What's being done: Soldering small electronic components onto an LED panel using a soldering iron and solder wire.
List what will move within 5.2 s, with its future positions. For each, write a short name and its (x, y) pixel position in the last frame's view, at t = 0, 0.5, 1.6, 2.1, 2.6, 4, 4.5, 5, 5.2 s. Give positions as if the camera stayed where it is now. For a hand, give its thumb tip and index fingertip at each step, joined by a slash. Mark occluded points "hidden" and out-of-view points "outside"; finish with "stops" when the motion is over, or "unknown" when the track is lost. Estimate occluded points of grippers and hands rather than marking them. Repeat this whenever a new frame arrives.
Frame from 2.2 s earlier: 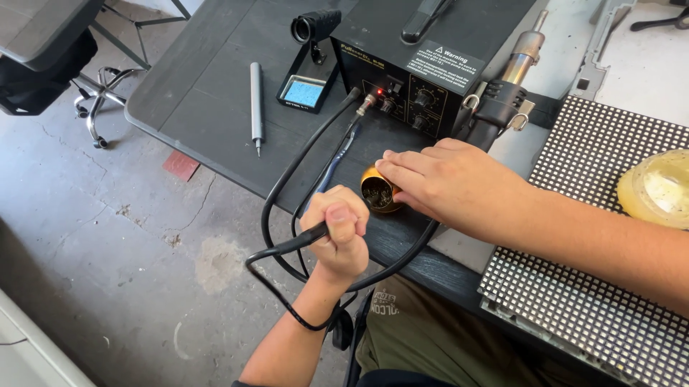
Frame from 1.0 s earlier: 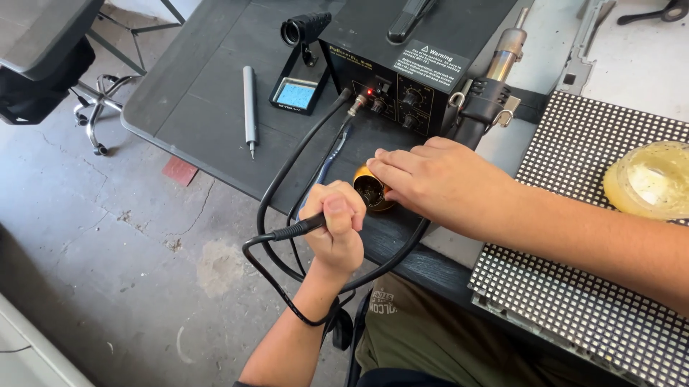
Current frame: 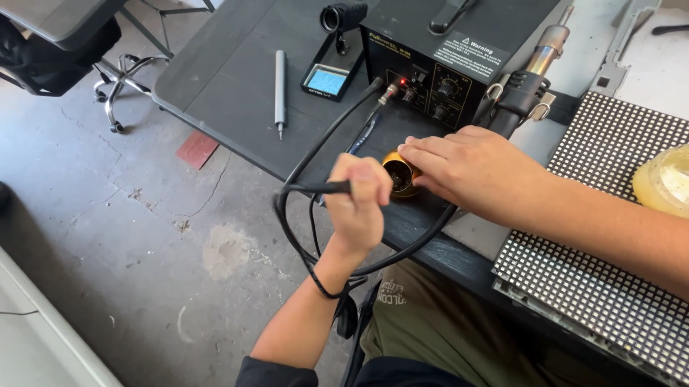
black-handled soldering iron: (353, 187) (291, 228) (317, 240) (482, 342) (518, 379) (628, 307) (514, 247) (567, 276) (574, 284)
round tub of yellow flux: (668, 183) (668, 183) (668, 183) (668, 183) outside (652, 267) (644, 236) (637, 234) (637, 234)
blue spool of solder wire: hidden hidden hidden outside outside outside outside outside (685, 332)
left hand: (361, 167)/(374, 191) (223, 228)/(267, 232) (316, 301)/(322, 266) (458, 384)/(448, 351) outside (624, 331)/(602, 319) (486, 254)/(486, 238) (628, 337)/(623, 299) (627, 321)/(631, 306)
right hand: (419, 183)/(406, 154) (416, 186)/(403, 155) (467, 176)/(454, 147) outside outside (635, 315)/(652, 226) (641, 292)/(652, 208) (674, 342)/(658, 285) (655, 351)/(635, 294)

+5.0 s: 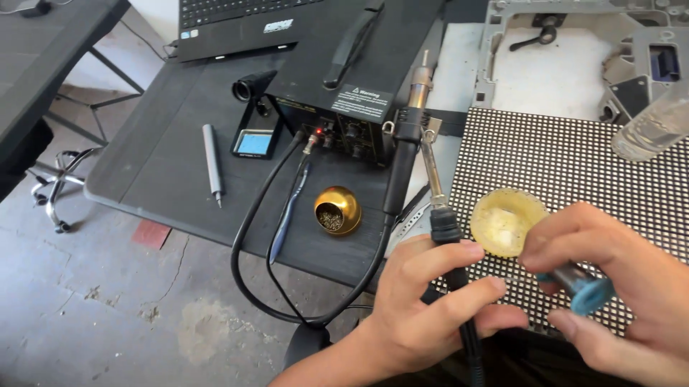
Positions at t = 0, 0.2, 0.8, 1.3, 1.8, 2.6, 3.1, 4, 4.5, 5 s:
black-handled soldering iron: (456, 277) (463, 283) (456, 287) (439, 288) (437, 287) (451, 292) (460, 290) (458, 285) (439, 278) (397, 309)
blue spool of solder wire: (576, 285) (566, 299) (548, 287) (542, 290) (541, 303) (547, 313) (564, 324) (564, 317) (561, 307) (590, 280)
left hand: (516, 319)/(497, 287) (508, 305)/(508, 290) (509, 312)/(499, 303) (493, 312)/(483, 297) (494, 316)/(483, 300) (509, 328)/(500, 312) (509, 339)/(500, 320) (485, 317)/(499, 318) (466, 305)/(486, 305) (411, 342)/(393, 316)
right hand: (557, 311)/(531, 265) (547, 323)/(518, 276) (517, 320)/(509, 268) (530, 310)/(517, 283) (541, 321)/(517, 276) (566, 329)/(511, 317) (547, 347)/(515, 327) (538, 342)/(515, 333) (531, 333)/(512, 326) (536, 288)/(529, 262)

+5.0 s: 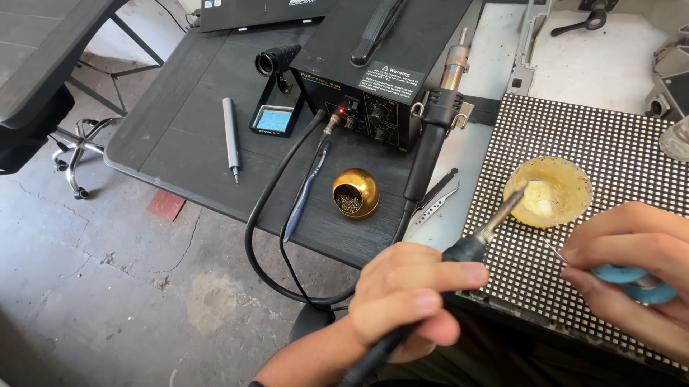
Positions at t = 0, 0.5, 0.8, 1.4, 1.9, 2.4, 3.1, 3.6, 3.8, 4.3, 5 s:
black-handled soldering iron: (431, 292) (391, 232) (396, 228) (408, 226) (413, 229) (412, 228) (413, 229) (414, 229) (413, 228) (508, 279) (499, 280)
blue spool of solder wire: (631, 279) (660, 281) (650, 276) (654, 289) (647, 292) (643, 292) (644, 292) (646, 292) (647, 293) (630, 336) (631, 332)
left hand: (443, 327)/(427, 300) (370, 227)/(370, 223) (373, 223)/(374, 219) (382, 216)/(385, 216) (387, 217)/(391, 218) (387, 217)/(391, 218) (389, 217)/(391, 217) (391, 218)/(393, 218) (390, 218)/(393, 219) (540, 315)/(548, 294) (522, 305)/(534, 300)
right hand: (571, 283)/(566, 256) (585, 277)/(601, 256) (582, 266)/(597, 250) (585, 276)/(607, 254) (585, 279)/(600, 258) (583, 278)/(597, 260) (584, 277)/(599, 260) (587, 281)/(598, 262) (587, 279)/(600, 262) (599, 339)/(572, 311) (583, 334)/(570, 308)

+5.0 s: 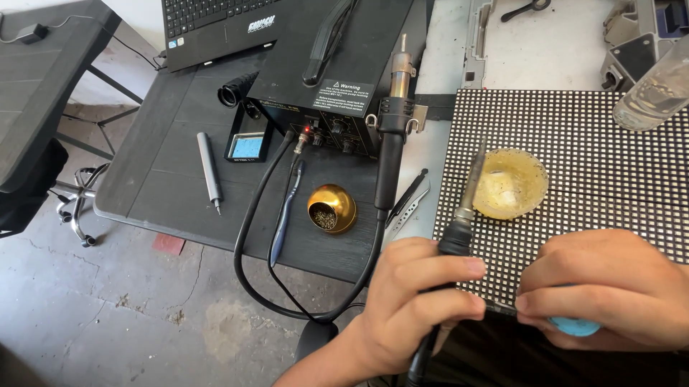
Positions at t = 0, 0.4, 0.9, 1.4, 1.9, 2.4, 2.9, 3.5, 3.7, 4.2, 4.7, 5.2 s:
black-handled soldering iron: (442, 285) (347, 268) (333, 275) (340, 279) (343, 270) (344, 275) (345, 274) (340, 269) (342, 270) (335, 276) (351, 263) (350, 280)
blue spool of solder wire: (575, 319) (594, 277) (576, 275) (565, 262) (581, 287) (577, 292) (572, 292) (579, 289) (575, 287) (582, 284) (582, 283) (576, 278)
left hand: (466, 307)/(477, 301) (332, 284)/(326, 261) (306, 279)/(313, 268) (316, 278)/(317, 270) (316, 266)/(318, 260) (322, 277)/(324, 269) (323, 276)/(327, 269) (315, 267)/(319, 261) (317, 268)/(320, 262) (294, 279)/(316, 271) (306, 255)/(327, 257) (325, 294)/(334, 281)
right hand: (533, 327)/(517, 303) (531, 276)/(537, 251) (516, 273)/(523, 256) (511, 260)/(516, 245) (519, 277)/(526, 262) (513, 281)/(524, 267) (507, 282)/(524, 271) (513, 278)/(526, 263) (513, 277)/(525, 263) (520, 277)/(524, 258) stops

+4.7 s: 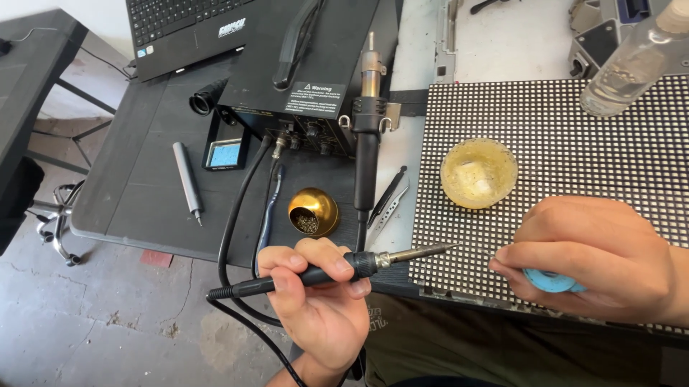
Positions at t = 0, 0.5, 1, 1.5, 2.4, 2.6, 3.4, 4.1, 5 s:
black-handled soldering iron: (326, 273) (322, 293) (329, 298) (306, 294) (335, 269) (336, 272) stops
blue spool of solder wire: (553, 277) (548, 273) (547, 272) (535, 255) (547, 274) stops
left hand: (279, 269)/(302, 269) (296, 310)/(306, 295) (307, 324)/(305, 301) (258, 309)/(287, 297) (278, 274)/(313, 267) (287, 270)/(314, 272) (292, 273)/(310, 270) stops
right hand: (495, 269)/(504, 254) (491, 271)/(499, 254) (495, 272)/(497, 254) (494, 265)/(483, 250) (495, 268)/(504, 251) (493, 267)/(505, 251) (494, 271)/(502, 254) (491, 265)/(495, 250) (489, 263)/(493, 251)

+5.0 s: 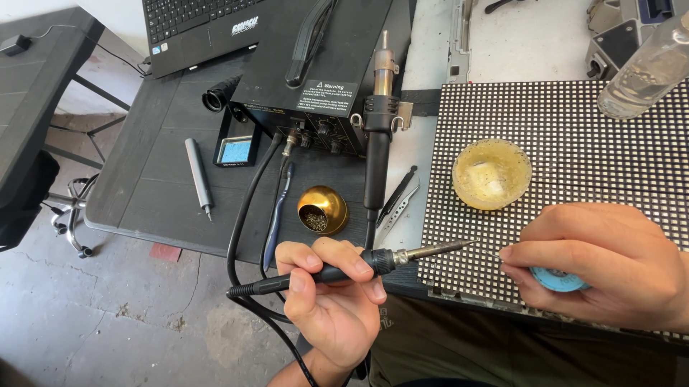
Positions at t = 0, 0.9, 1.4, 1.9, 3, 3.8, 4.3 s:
right hand: (502, 264)/(507, 252) (512, 267)/(517, 254) (511, 266)/(516, 254) (510, 267)/(515, 253) (512, 264)/(516, 253) (511, 263)/(516, 248) (511, 260)/(520, 244)

